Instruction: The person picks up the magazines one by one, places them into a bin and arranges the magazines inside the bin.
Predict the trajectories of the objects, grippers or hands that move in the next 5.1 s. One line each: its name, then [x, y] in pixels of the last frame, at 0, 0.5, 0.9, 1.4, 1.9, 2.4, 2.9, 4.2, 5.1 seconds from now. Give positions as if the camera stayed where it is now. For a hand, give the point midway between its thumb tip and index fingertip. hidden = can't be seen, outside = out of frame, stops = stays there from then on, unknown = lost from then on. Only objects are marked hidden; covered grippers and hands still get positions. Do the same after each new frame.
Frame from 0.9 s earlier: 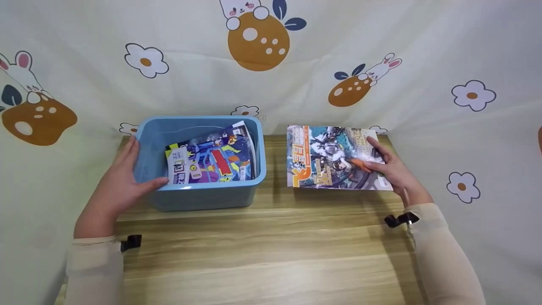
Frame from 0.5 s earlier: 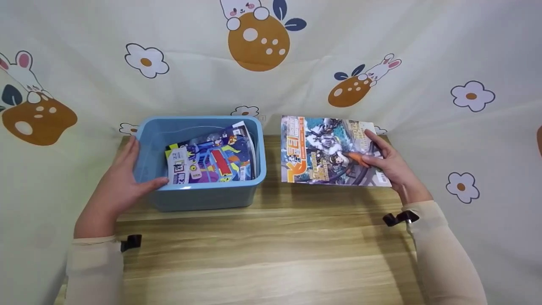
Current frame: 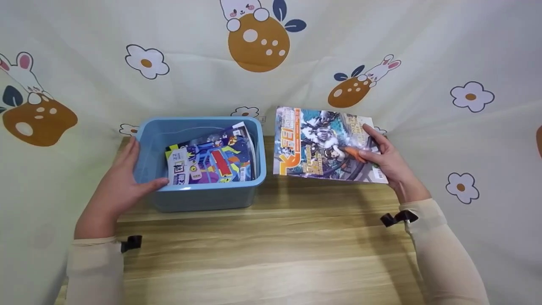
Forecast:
magazine with orange title and teal cover: [328, 145] [320, 137] [307, 134] [298, 133] [297, 133] [297, 134] [284, 133] [288, 132] [284, 135]
right hand: [356, 140] [351, 134] [340, 131] [331, 130] [331, 130] [330, 130] [315, 127] [316, 126] [309, 127]

